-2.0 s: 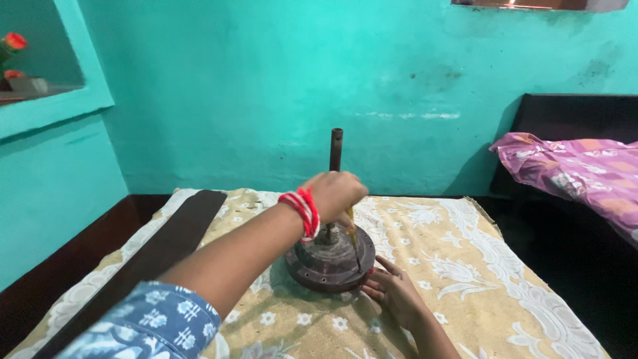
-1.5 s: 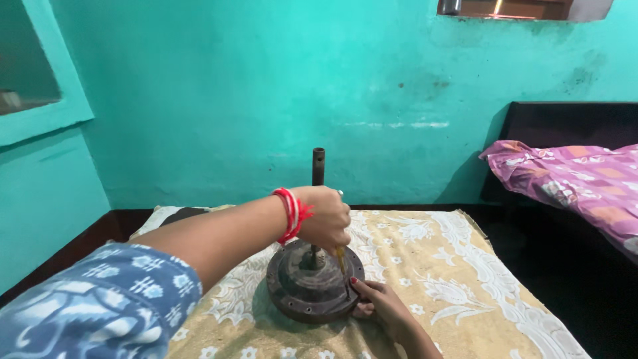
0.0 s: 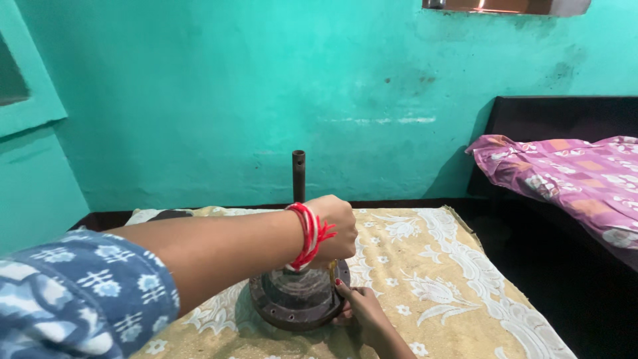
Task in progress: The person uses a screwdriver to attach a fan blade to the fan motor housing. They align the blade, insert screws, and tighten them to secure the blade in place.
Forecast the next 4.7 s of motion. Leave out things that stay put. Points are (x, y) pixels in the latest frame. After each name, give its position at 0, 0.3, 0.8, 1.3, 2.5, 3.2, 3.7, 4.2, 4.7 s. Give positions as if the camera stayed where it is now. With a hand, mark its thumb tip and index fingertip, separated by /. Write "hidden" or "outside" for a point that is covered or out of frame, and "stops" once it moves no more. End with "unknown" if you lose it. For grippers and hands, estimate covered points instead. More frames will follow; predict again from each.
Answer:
yellow-handled screwdriver: (332, 273) (325, 275) (323, 277) (328, 278) (351, 241) (398, 294) (397, 284) (397, 277) (395, 275)
fan motor housing with rod: (299, 289) (298, 290) (297, 287) (299, 289) (318, 284) (317, 280) stops
left hand: (323, 257)/(323, 246) (322, 246)/(319, 242) (312, 262)/(308, 250) (315, 270)/(311, 256) (331, 265)/(328, 265) (326, 266)/(311, 243) stops
right hand: (339, 281)/(339, 300) (337, 282)/(333, 300) (335, 281)/(334, 296) (336, 283)/(335, 298) (369, 260)/(358, 289) (411, 302)/(408, 294) (415, 292)/(406, 277) (415, 282)/(405, 270) (413, 279)/(400, 266)

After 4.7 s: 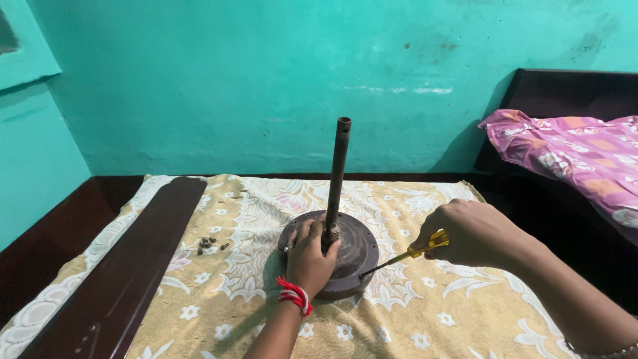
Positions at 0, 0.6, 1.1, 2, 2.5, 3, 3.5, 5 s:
yellow-handled screwdriver: (410, 253) (405, 251) (407, 250) (407, 247) (404, 246) (409, 251) (400, 251) (347, 260)
fan motor housing with rod: (328, 252) (328, 253) (329, 253) (330, 253) (330, 252) (338, 255) (339, 253) (311, 267)
left hand: (336, 240)/(325, 215) (337, 241)/(325, 214) (338, 241)/(327, 220) (338, 241)/(328, 219) (340, 240)/(328, 218) (355, 238)/(338, 203) (354, 238)/(339, 209) (331, 237)/(325, 233)
right hand: (429, 258)/(416, 244) (422, 257)/(408, 245) (426, 254)/(412, 241) (424, 253)/(412, 240) (416, 248)/(405, 236) (420, 245)/(430, 248) (429, 247)/(434, 243) (358, 287)/(348, 281)

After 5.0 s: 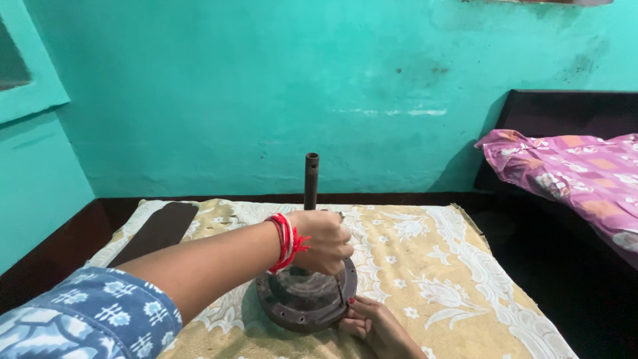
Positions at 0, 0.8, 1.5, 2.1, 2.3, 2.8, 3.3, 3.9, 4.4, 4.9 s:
yellow-handled screwdriver: (338, 280) (333, 279) (329, 278) (344, 254) (349, 246) (363, 224) (356, 227) (352, 238) (353, 245) (351, 244)
left hand: (322, 257)/(316, 254) (318, 264)/(320, 261) (322, 272)/(317, 265) (370, 253)/(358, 249) (370, 250)/(375, 250) (363, 233)/(372, 195) (370, 226)/(365, 189) (368, 239)/(359, 200) stops
right hand: (352, 306)/(342, 300) (339, 313)/(336, 299) (339, 307)/(336, 295) (347, 293)/(347, 285) (349, 292)/(351, 287) (347, 295)/(349, 288) (353, 300)/(347, 290) stops

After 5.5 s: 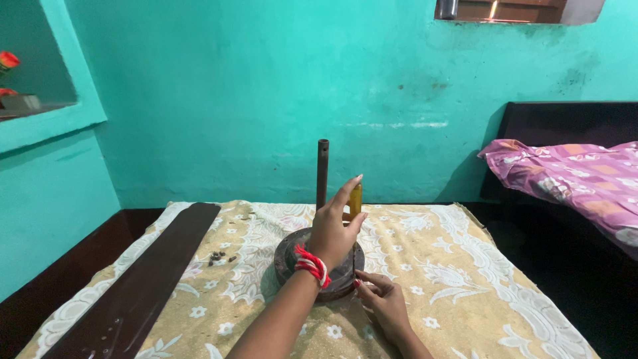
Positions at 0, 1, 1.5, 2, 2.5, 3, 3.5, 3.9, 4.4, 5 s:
yellow-handled screwdriver: (355, 217) (353, 216) (358, 215) (353, 222) (355, 224) (358, 211) (361, 215) (358, 213) (362, 207) (365, 207)
left hand: (367, 213)/(359, 176) (361, 207)/(358, 177) (367, 202)/(364, 172) (363, 190)/(362, 169) (365, 191)/(369, 171) (370, 200)/(369, 178) (374, 204)/(375, 177) (369, 202)/(368, 175) (368, 204)/(366, 170) (373, 206)/(376, 174)

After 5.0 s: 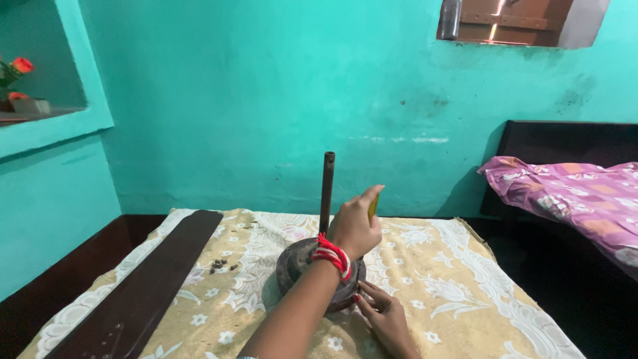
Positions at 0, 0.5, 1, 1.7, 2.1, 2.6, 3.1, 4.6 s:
yellow-handled screwdriver: (371, 216) (366, 216) (357, 225) (377, 215) (371, 215) (373, 216) (371, 216) (374, 211)
left hand: (379, 216)/(383, 184) (378, 212)/(373, 184) (367, 205)/(369, 178) (387, 212)/(385, 191) (383, 205)/(381, 191) (382, 211)/(387, 180) (381, 214)/(378, 190) (381, 208)/(386, 178)

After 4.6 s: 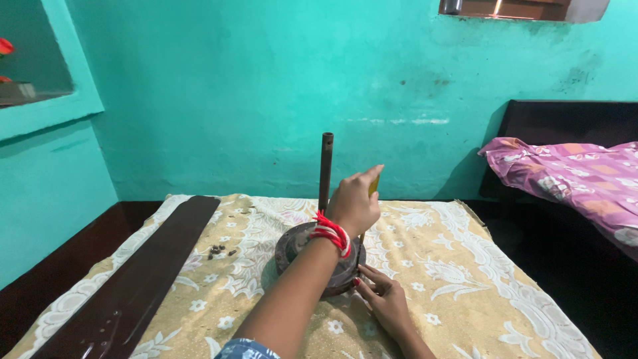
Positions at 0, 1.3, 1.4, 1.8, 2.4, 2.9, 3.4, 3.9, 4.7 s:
yellow-handled screwdriver: (372, 196) (370, 196) (368, 198) (371, 200) (372, 200) (359, 256) (373, 198) (376, 195) (372, 201)

